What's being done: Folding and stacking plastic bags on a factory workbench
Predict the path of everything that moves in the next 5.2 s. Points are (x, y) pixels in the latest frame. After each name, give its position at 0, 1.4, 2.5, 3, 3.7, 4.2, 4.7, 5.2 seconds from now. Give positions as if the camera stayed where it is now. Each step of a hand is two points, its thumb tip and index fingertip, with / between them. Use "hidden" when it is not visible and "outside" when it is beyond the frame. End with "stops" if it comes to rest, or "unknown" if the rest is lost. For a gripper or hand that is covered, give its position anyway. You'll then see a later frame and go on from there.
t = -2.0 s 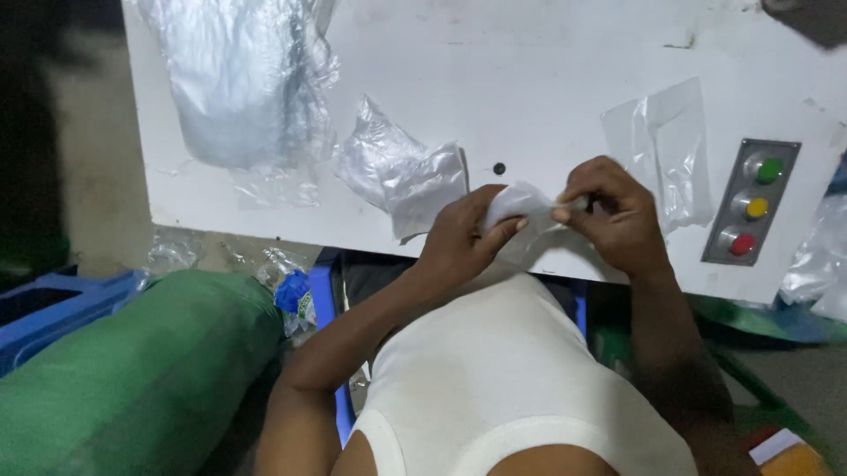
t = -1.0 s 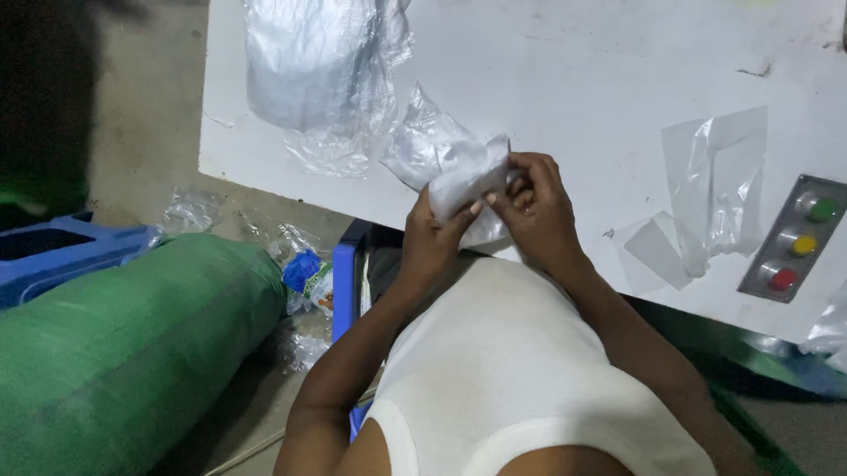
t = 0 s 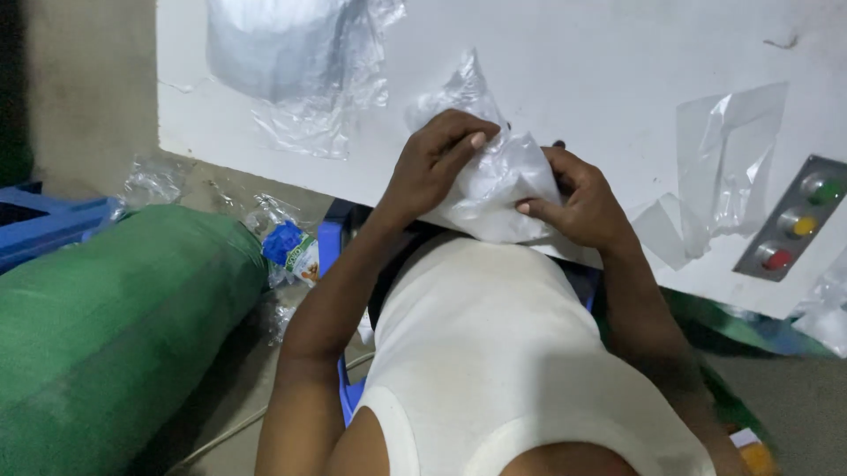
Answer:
folded plastic bag packet: (500, 188) (487, 116) (523, 167) (561, 119) outside stops
crinkled plastic bag packet: (457, 106) (475, 172) (513, 208) hidden hidden hidden hidden hidden
left hand: (480, 137)/(496, 130) (493, 144)/(458, 67) (520, 180)/(510, 158) (559, 162)/(528, 123) outside outside outside (500, 21)/outside
right hand: (522, 209)/(524, 170) (493, 141)/(517, 93) (529, 190)/(543, 165) (571, 140)/(584, 116) outside outside outside (708, 121)/(771, 22)

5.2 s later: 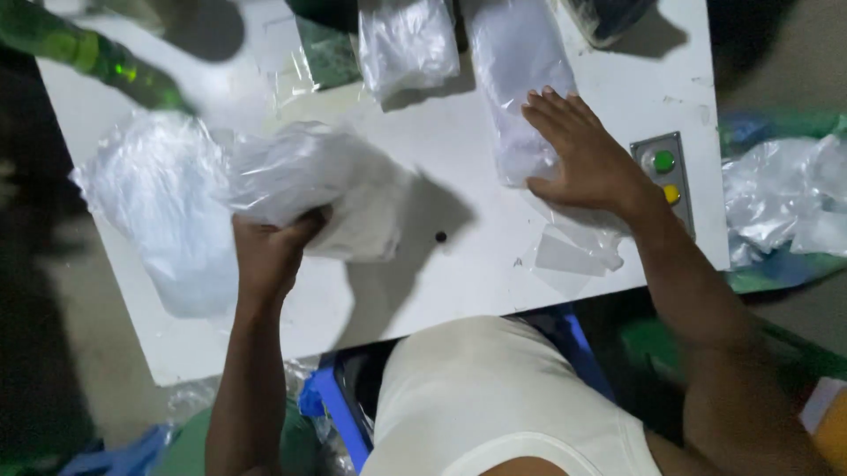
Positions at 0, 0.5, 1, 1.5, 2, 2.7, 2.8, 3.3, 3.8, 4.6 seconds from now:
shiny bundle of plastic bags: (315, 188) (429, 254) (424, 249) (412, 236) (426, 238) (446, 257) (449, 255) (477, 244) (458, 255) (457, 258)
long flat stack of plastic bags: (523, 79) (524, 123) stops
left hand: (329, 211)/(317, 191) (386, 245)/(407, 258) (409, 272)/(415, 266) (394, 245)/(383, 227) (417, 269)/(397, 242) (225, 277)/(215, 283) (212, 277)/(211, 282) (247, 279)/(251, 286) (207, 310)/(213, 314) (341, 320)/(382, 278)
right hand: (529, 179)/(518, 109) (446, 242)/(444, 232) (448, 276)/(437, 261) (424, 288)/(410, 252) (443, 268)/(446, 236) (448, 269)/(447, 258) (452, 269)/(449, 258) (476, 261)/(479, 245) (466, 267)/(462, 253) (453, 277)/(444, 267)

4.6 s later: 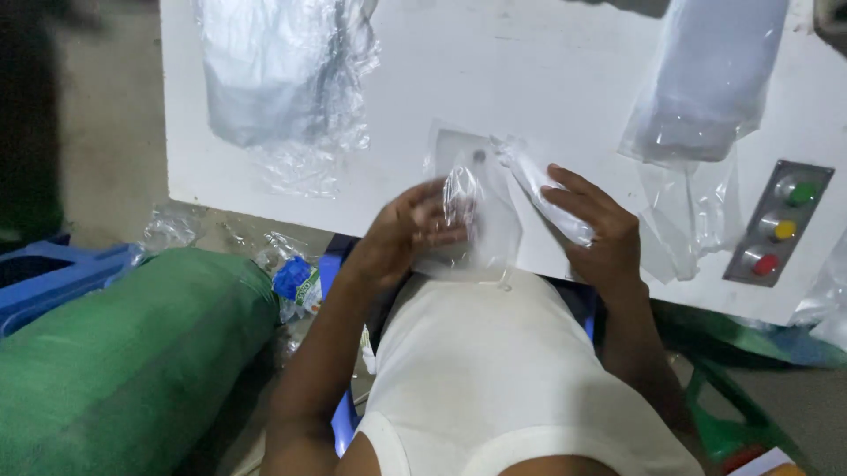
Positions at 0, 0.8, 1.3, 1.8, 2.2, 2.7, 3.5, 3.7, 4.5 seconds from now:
shiny bundle of plastic bags: (545, 193) (486, 191) (553, 186) (507, 201) (505, 194) (529, 163) (524, 125) (522, 156) (518, 193)
single clear plastic bag: (470, 205) (425, 163) (415, 160) (470, 179) (506, 159) (498, 139) (521, 120) (522, 153) (518, 193)
left hand: (410, 206)/(449, 183) (389, 204)/(391, 205) (405, 190)/(389, 191) (473, 191)/(456, 181) (455, 182)/(467, 179) (483, 191)/(483, 187) (559, 219)/(562, 214) (564, 244)/(560, 240) (512, 207)/(519, 161)
right hand: (540, 210)/(539, 195) (500, 213)/(484, 199) (559, 207)/(571, 170) (533, 221)/(534, 190) (537, 208)/(518, 193) (545, 178)/(552, 156) (567, 174)/(553, 168) (564, 168)/(534, 169) (450, 191)/(478, 116)

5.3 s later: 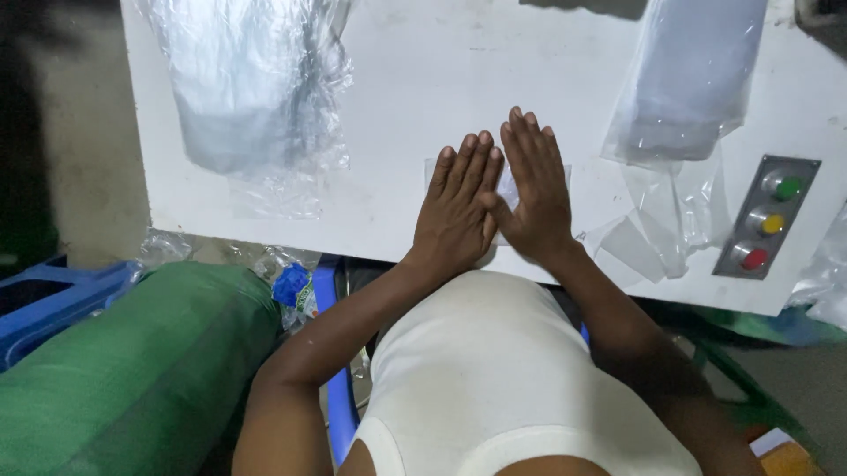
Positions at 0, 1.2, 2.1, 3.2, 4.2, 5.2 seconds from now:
shiny bundle of plastic bags: (503, 192) (504, 221) (492, 235) (488, 243) (490, 246) (506, 227)
single clear plastic bag: (503, 192) (504, 221) (492, 235) (488, 243) (490, 246) (506, 227)
left hand: (502, 200)/(499, 149) (497, 186)/(489, 163) (484, 208)/(482, 202) (478, 216)/(478, 203) (492, 226)/(480, 216) (497, 205)/(486, 201)
right hand: (478, 201)/(500, 123) (528, 187)/(536, 158) (507, 216)/(512, 189) (506, 218)/(514, 216) (553, 204)/(555, 198) (550, 199)/(554, 201)

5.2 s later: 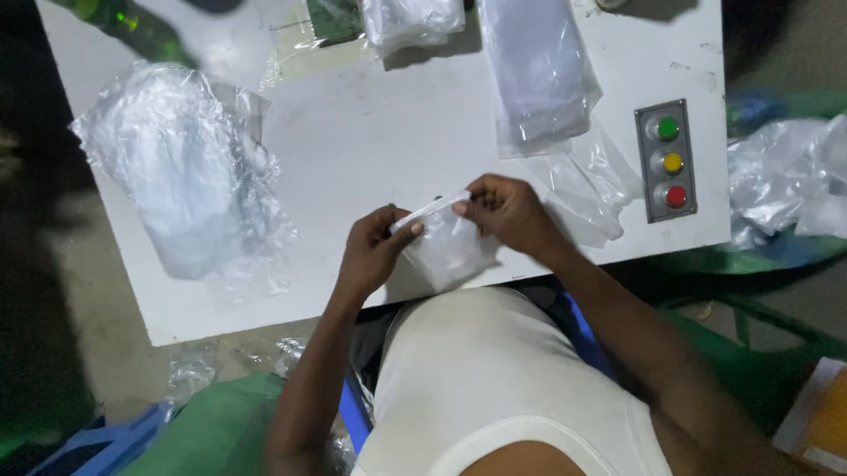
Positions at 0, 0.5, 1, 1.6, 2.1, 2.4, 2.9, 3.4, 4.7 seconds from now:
shiny bundle of plastic bags: (443, 242) (386, 232) (381, 234) (449, 219) (439, 197) outside (413, 20) stops
long flat stack of plastic bags: (539, 66) (539, 66) (539, 66) (539, 66) (539, 66) (539, 66) (539, 66) (528, 70) (422, 151)
single clear plastic bag: (443, 242) (386, 232) (381, 234) (449, 219) (439, 197) outside (413, 20) stops
left hand: (421, 225)/(416, 225) (361, 226)/(357, 238) (351, 229)/(350, 240) (449, 223)/(443, 219) (425, 209)/(411, 188) (376, 191)/(363, 168) (415, 213)/(411, 201) (416, 224)/(409, 208) (419, 184)/(404, 164)

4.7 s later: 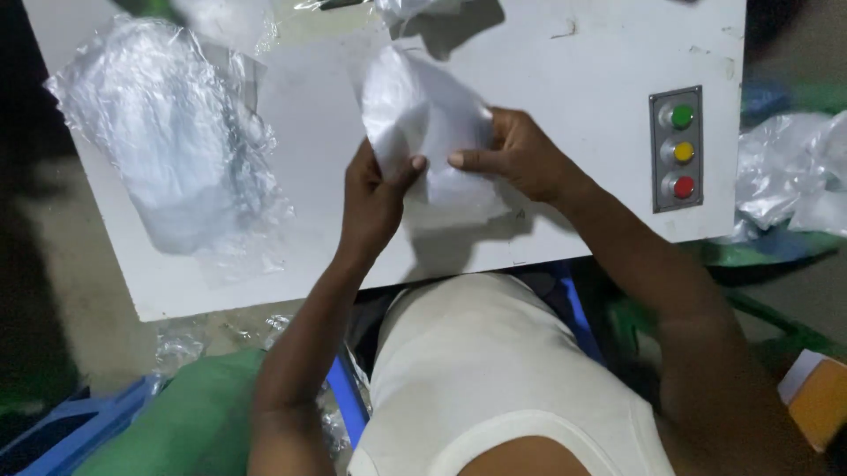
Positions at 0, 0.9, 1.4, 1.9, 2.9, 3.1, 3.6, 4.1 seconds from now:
long flat stack of plastic bags: (430, 132) (430, 170) (422, 209) (414, 207) (446, 211) (442, 214) (469, 206) (424, 232)
single clear plastic bag: hidden hidden hidden hidden (441, 195) (433, 186) (425, 181) (412, 199)
left hand: (426, 166)/(410, 146) (407, 188)/(386, 156) (426, 198)/(412, 185) (204, 212)/(190, 220) (360, 206)/(398, 195) (398, 210)/(389, 194) (406, 197)/(399, 186) (397, 212)/(382, 218)
right hand: (451, 170)/(455, 159) (432, 223)/(421, 190) (433, 221)/(438, 176) (442, 200)/(457, 163) (481, 208)/(461, 192) (480, 206)/(453, 191) (474, 211)/(471, 165) (433, 234)/(421, 206)

